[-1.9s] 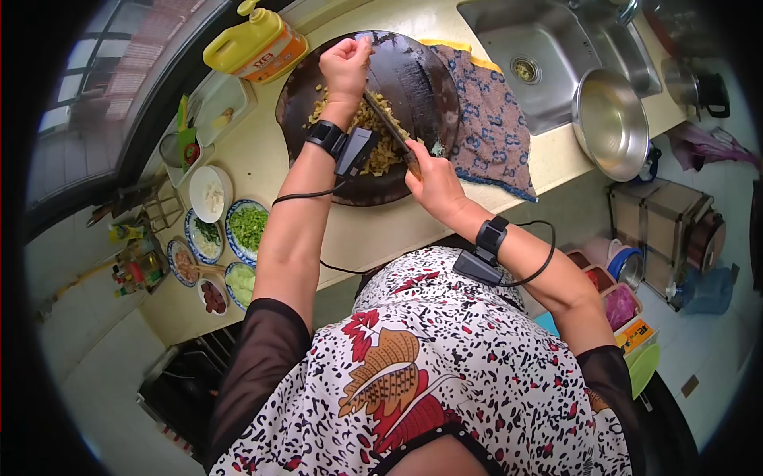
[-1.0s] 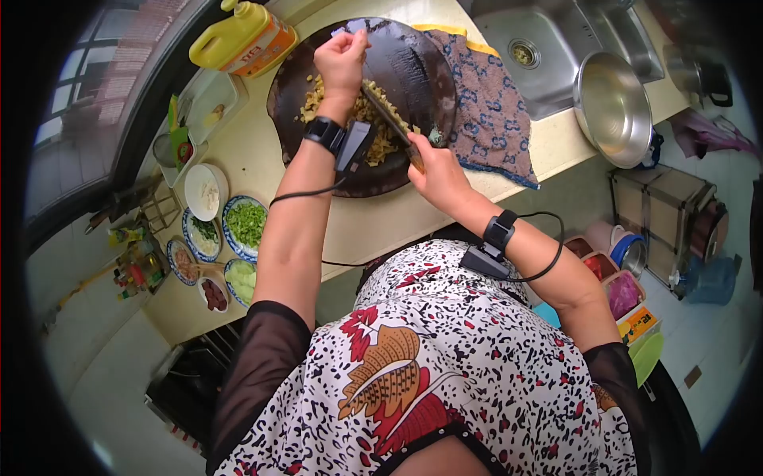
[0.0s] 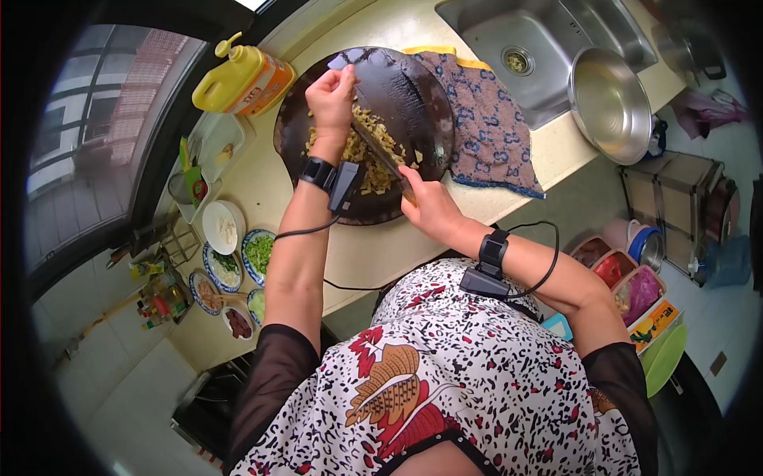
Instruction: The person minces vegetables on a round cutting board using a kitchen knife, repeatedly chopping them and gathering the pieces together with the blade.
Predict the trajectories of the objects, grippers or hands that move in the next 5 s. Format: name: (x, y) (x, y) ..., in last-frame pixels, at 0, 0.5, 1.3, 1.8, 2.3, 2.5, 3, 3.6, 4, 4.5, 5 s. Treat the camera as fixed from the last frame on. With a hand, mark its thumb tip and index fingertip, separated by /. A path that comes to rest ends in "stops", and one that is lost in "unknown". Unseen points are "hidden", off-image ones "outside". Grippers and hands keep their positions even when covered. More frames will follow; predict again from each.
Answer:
kitchen cleaver with wooden handle: (379, 150) (370, 130) (363, 124) (365, 125) (352, 128) (359, 137) (353, 142) (337, 146) (339, 153) (333, 157) (321, 163)
left hand: (352, 61)/(357, 76) (349, 45)/(353, 59) (344, 42)/(347, 56) (344, 46)/(347, 59) (325, 50)/(331, 62) (328, 53)/(334, 65) (319, 61)/(326, 75) (288, 76)/(297, 88) (288, 82)/(297, 94) (279, 92)/(288, 104) (267, 102)/(277, 113)
right hand: (405, 199)/(405, 167) (392, 178)/(392, 148) (387, 166)/(389, 143) (390, 169)/(392, 151) (378, 173)/(380, 155) (384, 181)/(384, 161) (381, 186)/(379, 158) (374, 186)/(372, 168) (375, 191)/(377, 175) (373, 193)/(370, 176) (364, 194)/(362, 181)

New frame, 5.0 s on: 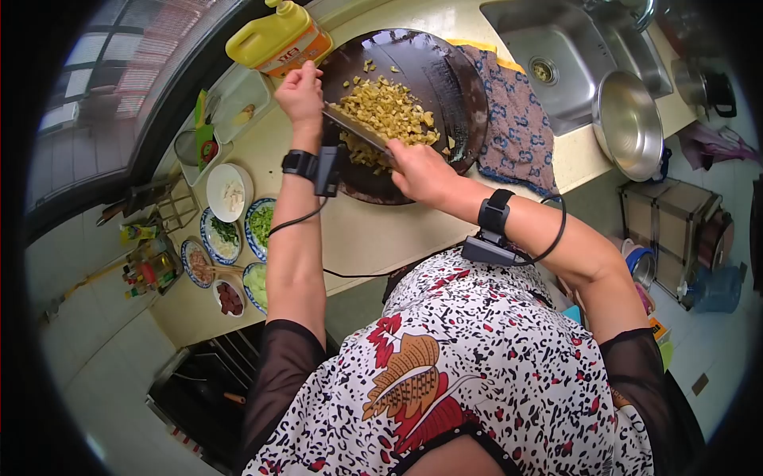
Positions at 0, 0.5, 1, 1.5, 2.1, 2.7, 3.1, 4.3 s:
kitchen cleaver with wooden handle: (360, 131) (358, 129) (365, 119) (388, 117) (413, 119) (423, 115) (385, 119) (384, 91)
left hand: (311, 61)/(318, 74) (307, 61)/(316, 73) (312, 52)/(321, 63) (326, 49)/(337, 60) (345, 61)/(354, 72) (355, 62)/(364, 76) (327, 64)/(338, 76) (308, 52)/(323, 63)
right hand: (400, 170)/(400, 156) (398, 167)/(393, 147) (406, 159)/(399, 137) (432, 148)/(423, 128) (456, 138)/(446, 120) (471, 132)/(457, 115) (434, 140)/(418, 121) (434, 103)/(415, 86)

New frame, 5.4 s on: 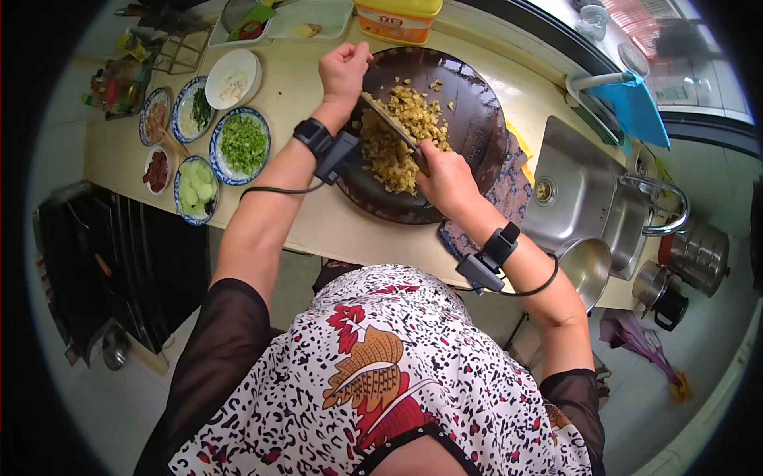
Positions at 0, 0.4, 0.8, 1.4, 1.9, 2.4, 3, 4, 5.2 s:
kitchen cleaver with wooden handle: (393, 127) (396, 138) (396, 149) (391, 164) (400, 164) (395, 151) (386, 148) (385, 140) (386, 171)
left hand: (368, 44)/(372, 61) (364, 55)/(367, 70) (360, 70)/(365, 85) (361, 88)/(360, 104) (373, 76)/(372, 91) (365, 66)/(368, 83) (363, 63)/(365, 79) (362, 54)/(363, 70) (369, 83)/(371, 98)
right hand: (424, 172)/(427, 154) (425, 181)/(422, 159) (420, 191)/(418, 164) (421, 207)/(416, 181) (431, 204)/(431, 188) (419, 195)/(419, 167) (412, 197)/(415, 180) (412, 185)/(414, 169) (417, 214)/(420, 198)

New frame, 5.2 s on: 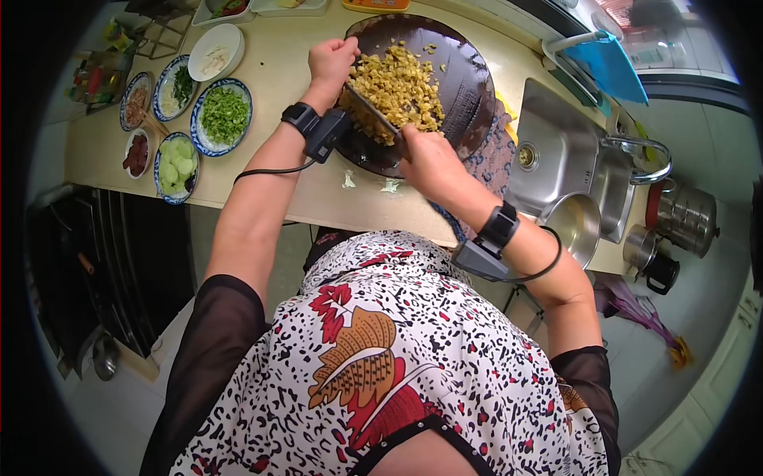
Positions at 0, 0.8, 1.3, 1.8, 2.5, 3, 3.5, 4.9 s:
kitchen cleaver with wooden handle: (376, 117) (389, 125) (403, 150) (421, 105) (397, 76) (407, 155) (421, 100) (399, 60)
pile of chopped yellow-green vegetables: (393, 95) (393, 95) (393, 95) (405, 80) (410, 77) (404, 86) (405, 76) (404, 96)
left hand: (355, 40)/(357, 55) (338, 106)/(334, 78) (353, 117)/(346, 97) (363, 63)/(378, 58) (316, 110)/(312, 96) (354, 134)/(348, 122) (334, 71)/(339, 58) (364, 95)/(366, 85)
right hand: (409, 158)/(410, 141) (429, 159)/(423, 140) (449, 165)/(441, 151) (456, 145)/(452, 128) (409, 117)/(410, 122) (452, 172)/(448, 167) (459, 137)/(457, 131) (446, 70)/(435, 57)

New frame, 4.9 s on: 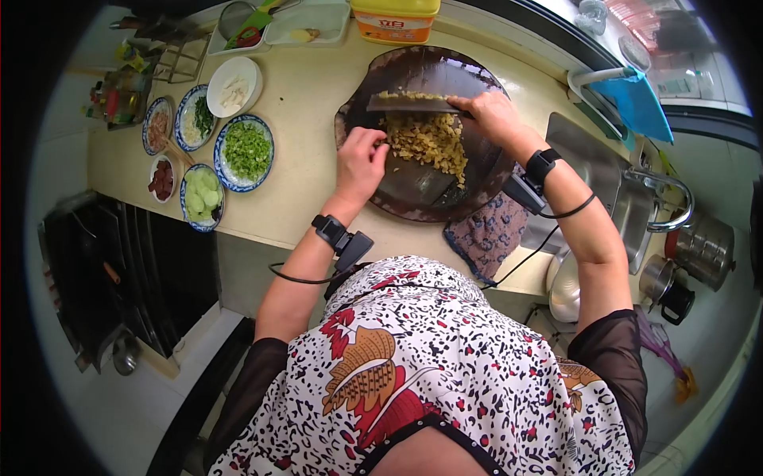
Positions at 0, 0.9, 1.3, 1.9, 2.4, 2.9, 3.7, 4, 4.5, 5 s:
kitchen cleaver with wooden handle: (417, 106) (466, 160) (447, 153) (451, 168) (444, 170) (448, 173) (463, 174) (462, 177) (453, 173) (463, 180)
left hand: (381, 147)/(383, 137) (404, 114)/(406, 101) (464, 82)/(476, 75) (505, 104)/(501, 115) (511, 111)/(494, 124) (518, 121)/(500, 131) (527, 124)/(509, 132) (531, 128)/(511, 135) (517, 124)/(497, 133) (531, 130)/(511, 138)
right hand: (465, 117)/(454, 102) (445, 199)/(457, 192) (420, 202)/(445, 182) (427, 214)/(453, 191) (422, 214)/(444, 197) (426, 215)/(447, 199) (438, 215)/(460, 196) (435, 218)/(459, 199) (422, 216)/(449, 196) (431, 223)/(456, 206)

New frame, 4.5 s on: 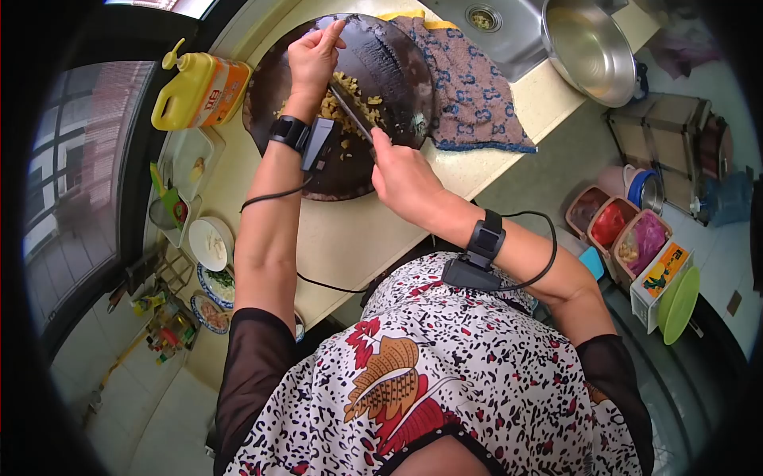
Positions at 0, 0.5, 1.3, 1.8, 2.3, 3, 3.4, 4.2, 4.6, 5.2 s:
kitchen cleaver with wooden handle: (353, 113) (361, 108) (358, 126) (346, 125) (333, 124) (305, 122) (292, 126) (307, 138) (300, 137) (293, 146)
left hand: (337, 24)/(342, 47) (350, 12)/(353, 34) (346, 31)/(348, 54) (332, 31)/(334, 53) (312, 31)/(316, 52) (290, 43)/(293, 63) (275, 39)/(279, 61) (274, 56)/(279, 78) (270, 64)/(274, 83) (255, 74)/(261, 95)
right hand: (378, 168)/(376, 130) (386, 166)/(387, 129) (378, 181)/(379, 143) (370, 180)/(367, 143) (361, 179)/(358, 140) (338, 176)/(333, 139) (329, 185)/(324, 143) (343, 189)/(335, 150) (333, 192)/(327, 158) (332, 190)/(323, 158)

